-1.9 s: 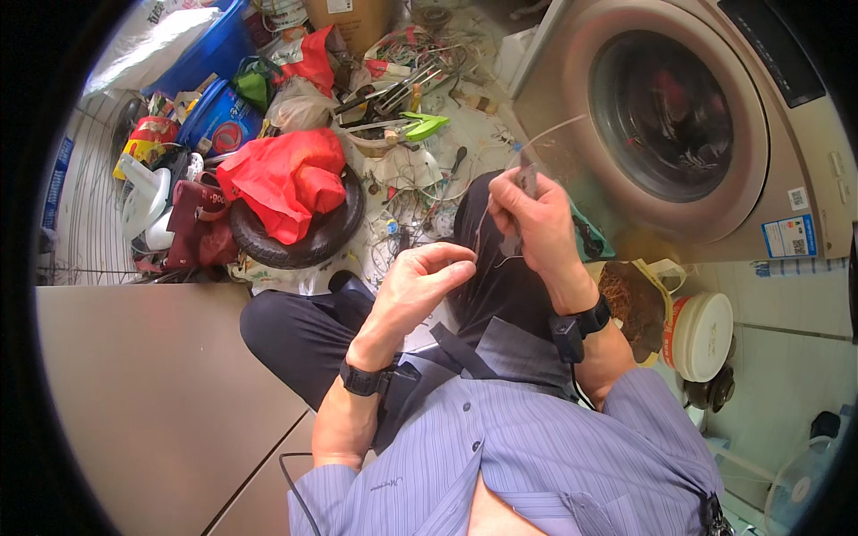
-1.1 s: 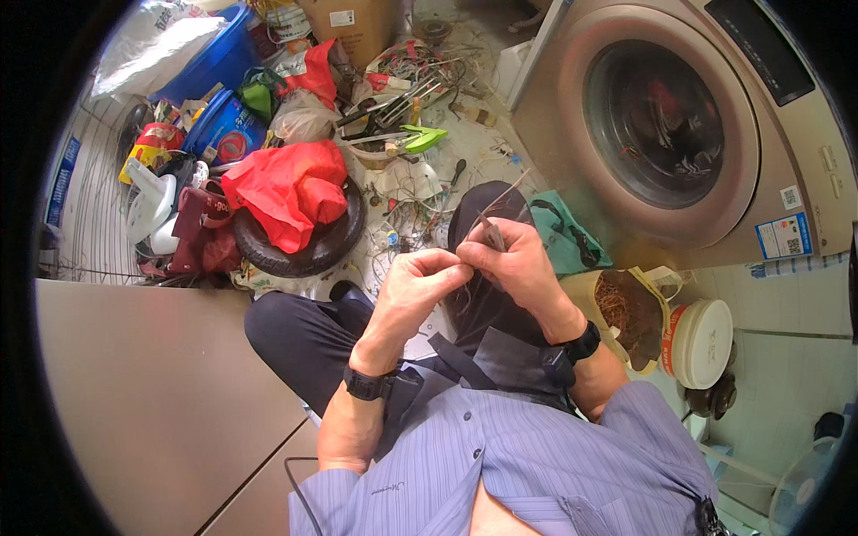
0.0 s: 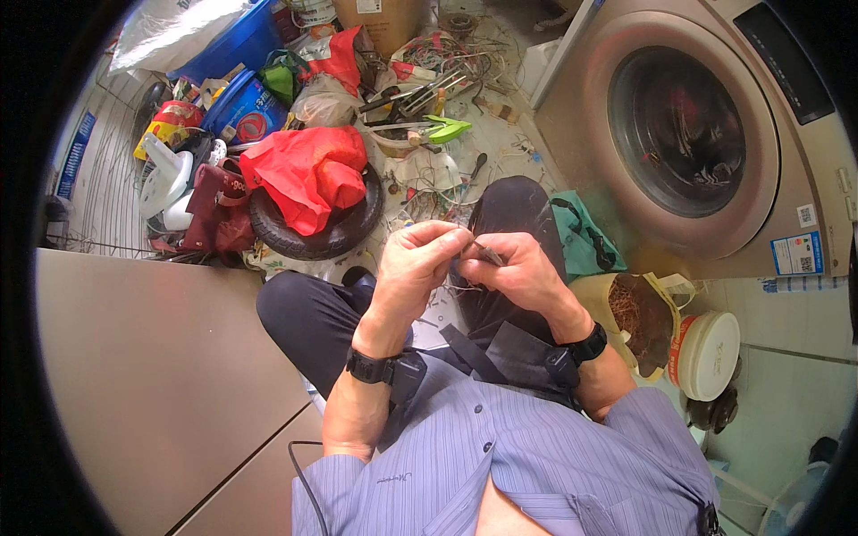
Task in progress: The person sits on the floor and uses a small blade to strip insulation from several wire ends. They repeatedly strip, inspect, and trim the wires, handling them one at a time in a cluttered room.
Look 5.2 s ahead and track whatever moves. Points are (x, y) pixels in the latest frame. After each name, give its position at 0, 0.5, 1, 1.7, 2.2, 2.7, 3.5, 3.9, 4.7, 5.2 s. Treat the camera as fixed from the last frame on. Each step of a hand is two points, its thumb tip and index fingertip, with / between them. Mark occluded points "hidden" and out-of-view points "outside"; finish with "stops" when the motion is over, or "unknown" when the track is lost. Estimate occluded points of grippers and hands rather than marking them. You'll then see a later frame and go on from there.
small grey utility knife: (489, 256) (501, 236) (490, 245) (497, 238) stops
thin white-insulated copper wire: (464, 257) (461, 233) (458, 237) (461, 240) (453, 232) (457, 232) (460, 237) (467, 240) (470, 243) (472, 245)
left hand: (458, 230)/(466, 232) (446, 230)/(455, 232) (451, 233)/(456, 230) (458, 245)/(463, 246) (439, 228)/(446, 231) (446, 233)/(453, 232) (455, 239)/(459, 241) (460, 246)/(462, 245) stops
right hand: (464, 267)/(463, 269) (471, 233)/(467, 234) (460, 249)/(461, 253) (472, 234)/(472, 240) (464, 239)/(465, 243) (466, 243)/(464, 240) (468, 242)/(465, 240) (472, 245)/(473, 247) (475, 252)/(477, 253) (479, 252)/(477, 252)

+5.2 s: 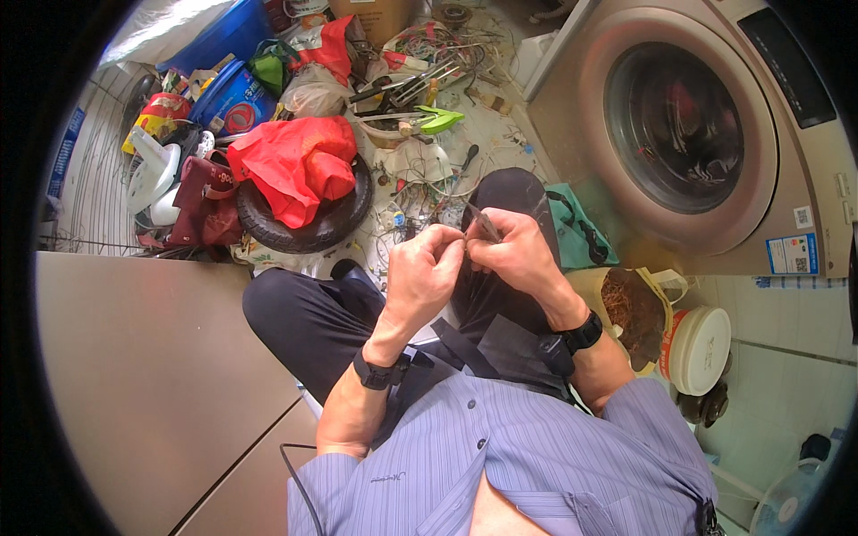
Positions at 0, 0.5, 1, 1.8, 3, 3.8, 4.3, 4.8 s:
small grey utility knife: (488, 228) (491, 228) (486, 239) (488, 236) (513, 230) (558, 237) (587, 258) (587, 267)
thin white-insulated copper wire: (465, 237) (465, 239) (464, 252) (464, 249) (465, 235) (473, 223) (488, 231) (490, 235)
left hand: (457, 243)/(458, 239) (458, 244)/(458, 243) (461, 252)/(458, 252) (457, 252)/(458, 249) (445, 242)/(449, 242) (379, 212)/(380, 212) (383, 202)/(381, 203) (382, 196)/(381, 195)
right hand: (471, 244)/(469, 245) (471, 241)/(472, 246) (471, 256)/(472, 258) (470, 249)/(470, 252) (490, 228)/(489, 232) (553, 209)/(553, 207) (583, 234)/(585, 234) (583, 243)/(584, 244)

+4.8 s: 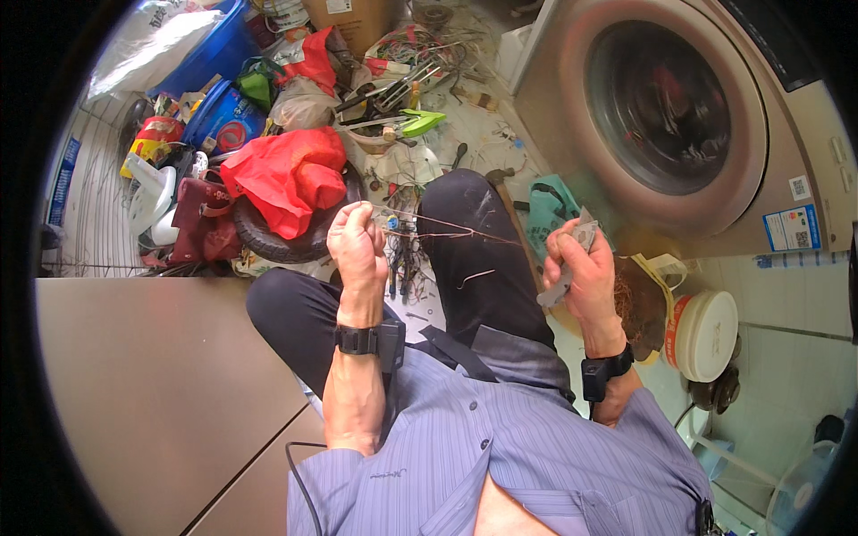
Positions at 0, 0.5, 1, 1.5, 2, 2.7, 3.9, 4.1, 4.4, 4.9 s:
small grey utility knife: (571, 257) (563, 237) (562, 240) (595, 228) (508, 248) (501, 244) (607, 243) (568, 241) (494, 217) (496, 231)
thin white-insulated copper wire: (471, 232) (476, 222) (419, 222) (449, 260) (449, 248) (463, 252) (481, 300) (491, 302) (459, 271) (462, 259)
left hand: (365, 202)/(364, 201) (369, 195)/(370, 194) (356, 175)/(349, 183) (426, 200)/(435, 200) (393, 180)/(404, 185) (445, 217)/(462, 225) (316, 193)/(325, 186) (321, 191)/(331, 186) (331, 187)/(346, 181) (310, 192)/(322, 184)
right hand: (566, 233)/(567, 234) (563, 208)/(561, 214) (552, 215)/(553, 219) (595, 198)/(590, 200) (475, 248)/(478, 258) (474, 252)/(478, 264) (608, 207)/(606, 222) (551, 217)/(552, 229) (468, 200)/(460, 205) (476, 210)/(484, 226)

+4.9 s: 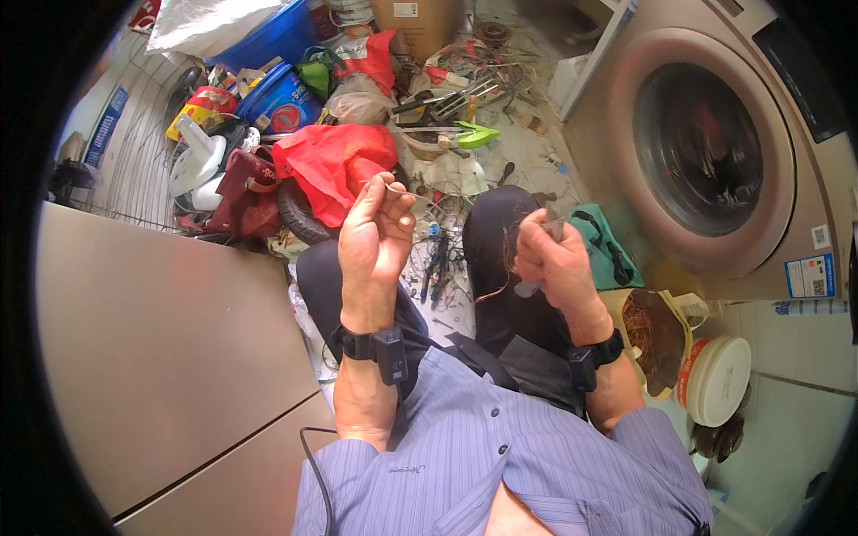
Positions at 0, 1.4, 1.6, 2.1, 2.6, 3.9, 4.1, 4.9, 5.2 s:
small grey utility knife: (542, 247) (593, 239) (604, 236) (598, 242) (555, 272) (548, 261) (548, 262) (559, 261) (559, 256)
thin white-insulated copper wire: (507, 268) (542, 273) (557, 275) (519, 264) (505, 258) (518, 253) (522, 259) (529, 263) (530, 271)
left hand: (369, 182)/(382, 176) (520, 278)/(514, 257) (541, 292)/(542, 283) (464, 262)/(468, 268) (465, 243)/(476, 247) (479, 237)/(492, 241) (491, 240)/(503, 247) (502, 234)/(510, 247) (508, 237)/(514, 254)
right hand: (526, 225)/(531, 241) (584, 205)/(592, 228) (592, 209)/(597, 234) (574, 234)/(571, 242) (535, 271)/(537, 266) (528, 256)/(524, 249) (528, 260)/(524, 254) (537, 261)/(533, 255) (538, 261)/(530, 257)

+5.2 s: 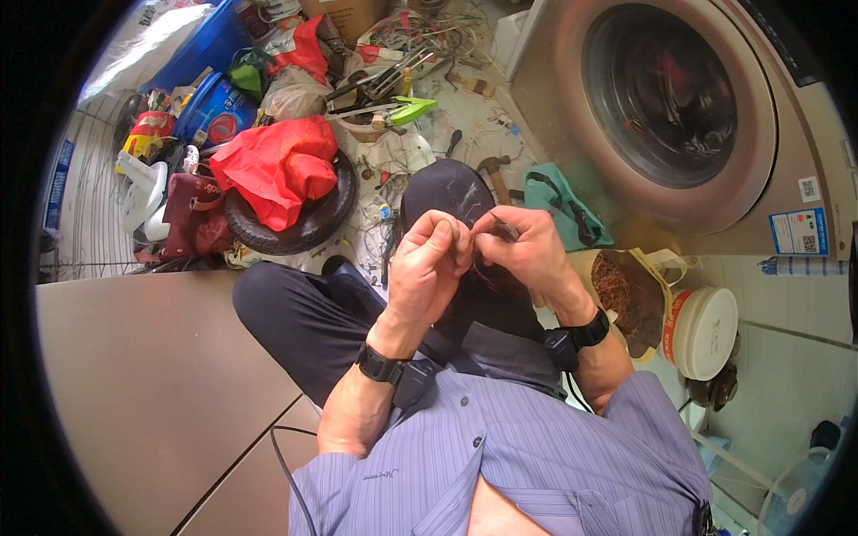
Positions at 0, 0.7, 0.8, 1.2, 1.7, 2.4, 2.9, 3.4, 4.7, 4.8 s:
small grey utility knife: (507, 229) (554, 204) (557, 201) (549, 204) (539, 217) (505, 247) (519, 242) (522, 240) (505, 215) (426, 239)
thin white-insulated copper wire: (475, 252) (467, 257) (468, 256) (472, 257) (482, 257) (474, 263) (482, 264) (486, 267) (466, 265) (455, 272)
left hand: (442, 219)/(452, 236) (420, 235)/(429, 252) (414, 235)/(421, 253) (454, 242)/(449, 207) (475, 253)/(477, 262) (465, 246)/(468, 257) (468, 243)/(468, 256) (479, 245)/(475, 261) (436, 240)/(439, 255) (434, 239)/(439, 251)
right hand: (484, 238)/(475, 235) (527, 201)/(526, 201) (531, 197)/(528, 197) (519, 203)/(514, 203) (513, 212)/(509, 212) (484, 240)/(480, 226) (486, 243)/(483, 233) (492, 246)/(487, 238) (438, 211)/(429, 209) (381, 254)/(372, 252)

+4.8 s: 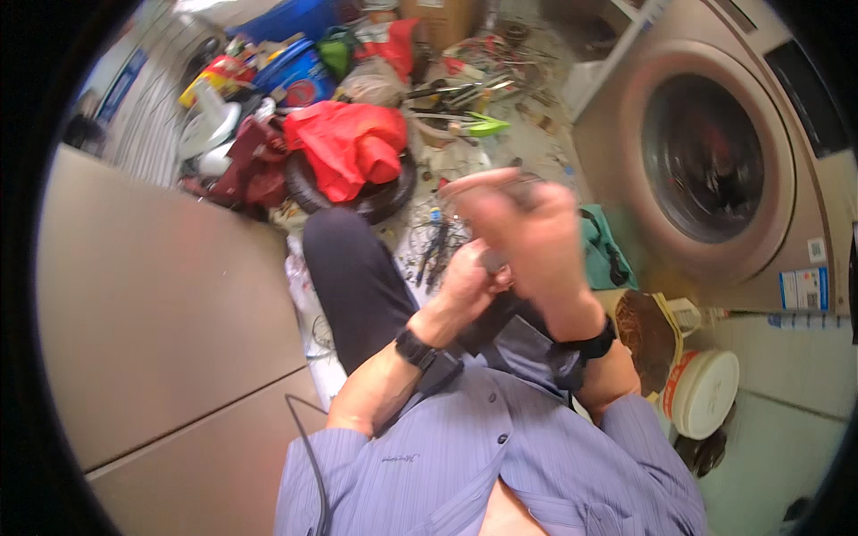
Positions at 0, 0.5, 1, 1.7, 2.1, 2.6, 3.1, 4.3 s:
small grey utility knife: (509, 221) (558, 203) (577, 215) (700, 339) (684, 340) (622, 195) (529, 167) (528, 151)
thin white-insulated copper wire: (501, 275) (494, 236) hidden hidden hidden hidden hidden hidden
left hand: (490, 241)/(492, 253) (462, 199)/(471, 217) (559, 239)/(563, 200) (482, 192)/(491, 194) (471, 189)/(475, 191) (413, 150)/(408, 154) (421, 256)/(417, 262) (400, 154)/(407, 158)
right hand: (470, 223)/(460, 221) (517, 205)/(512, 198) (559, 217)/(556, 213) (691, 336)/(697, 326) (677, 343)/(683, 329) (594, 190)/(589, 195) (511, 173)/(512, 171) (508, 159)/(507, 165)

